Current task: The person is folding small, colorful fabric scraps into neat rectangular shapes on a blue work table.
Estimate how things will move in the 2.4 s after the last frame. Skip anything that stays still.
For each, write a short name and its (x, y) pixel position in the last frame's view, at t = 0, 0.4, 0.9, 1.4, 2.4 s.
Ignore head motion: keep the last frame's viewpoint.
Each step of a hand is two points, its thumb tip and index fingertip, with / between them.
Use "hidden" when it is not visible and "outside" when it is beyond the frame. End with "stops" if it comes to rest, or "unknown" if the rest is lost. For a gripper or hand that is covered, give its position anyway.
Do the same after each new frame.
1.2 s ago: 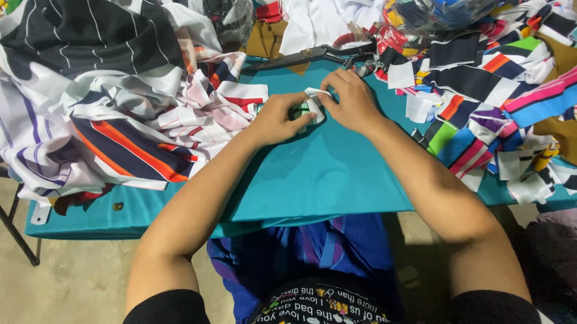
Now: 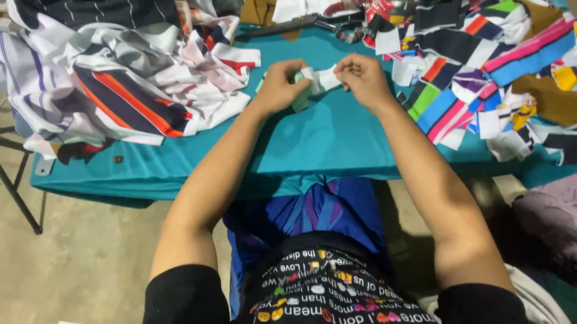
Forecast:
mint green and white fabric scrap: (312, 86) (314, 90) (326, 114) (325, 113) (324, 93)
left hand: (308, 80)/(306, 85) (312, 84)/(309, 90) (336, 96)/(330, 103) (325, 83)/(330, 84) (319, 54)/(315, 64)
right hand: (337, 72)/(335, 75) (331, 92)/(330, 63) (353, 91)/(335, 78) (337, 83)/(335, 81) (336, 59)/(336, 43)

